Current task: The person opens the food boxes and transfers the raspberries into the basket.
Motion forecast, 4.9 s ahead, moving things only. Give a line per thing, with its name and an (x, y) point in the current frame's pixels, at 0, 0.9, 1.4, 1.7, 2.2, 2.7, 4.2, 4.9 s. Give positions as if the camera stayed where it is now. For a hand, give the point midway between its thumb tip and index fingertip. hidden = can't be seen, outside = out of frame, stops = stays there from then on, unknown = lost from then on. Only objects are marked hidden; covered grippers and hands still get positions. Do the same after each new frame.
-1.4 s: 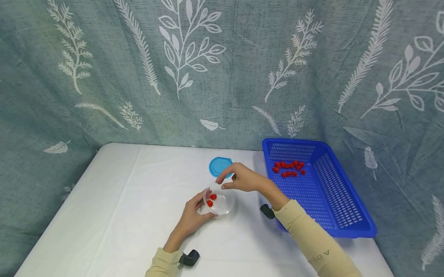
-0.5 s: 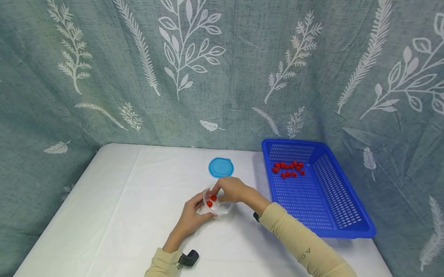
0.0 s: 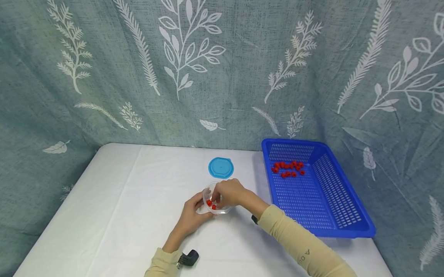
red raspberry: (214, 207) (216, 206) (217, 207) (215, 207) (218, 204) (226, 205) (222, 202) (223, 186)
right hand: (220, 202) (222, 205) (222, 203) (222, 203) (224, 202) (229, 195) (227, 199) (228, 184)

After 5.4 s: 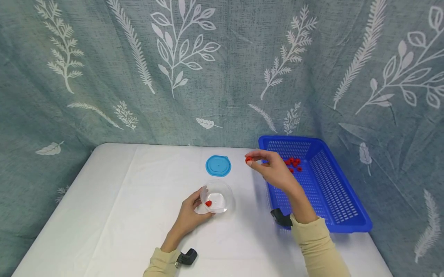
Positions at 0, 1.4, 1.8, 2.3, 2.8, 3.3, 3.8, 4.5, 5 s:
red raspberry: (248, 159) (274, 175) (274, 175) hidden hidden hidden hidden hidden hidden
right hand: (250, 160) (277, 174) (276, 175) (276, 172) (266, 155) (235, 176) (224, 188) (217, 197) (214, 199)

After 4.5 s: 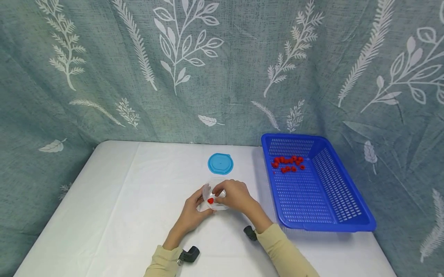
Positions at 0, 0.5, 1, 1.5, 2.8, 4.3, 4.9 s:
red raspberry: (210, 201) (210, 200) (211, 199) (212, 195) (224, 185) (288, 158) (286, 173)
right hand: (219, 195) (216, 197) (219, 197) (219, 192) (229, 183) (290, 157) (289, 172)

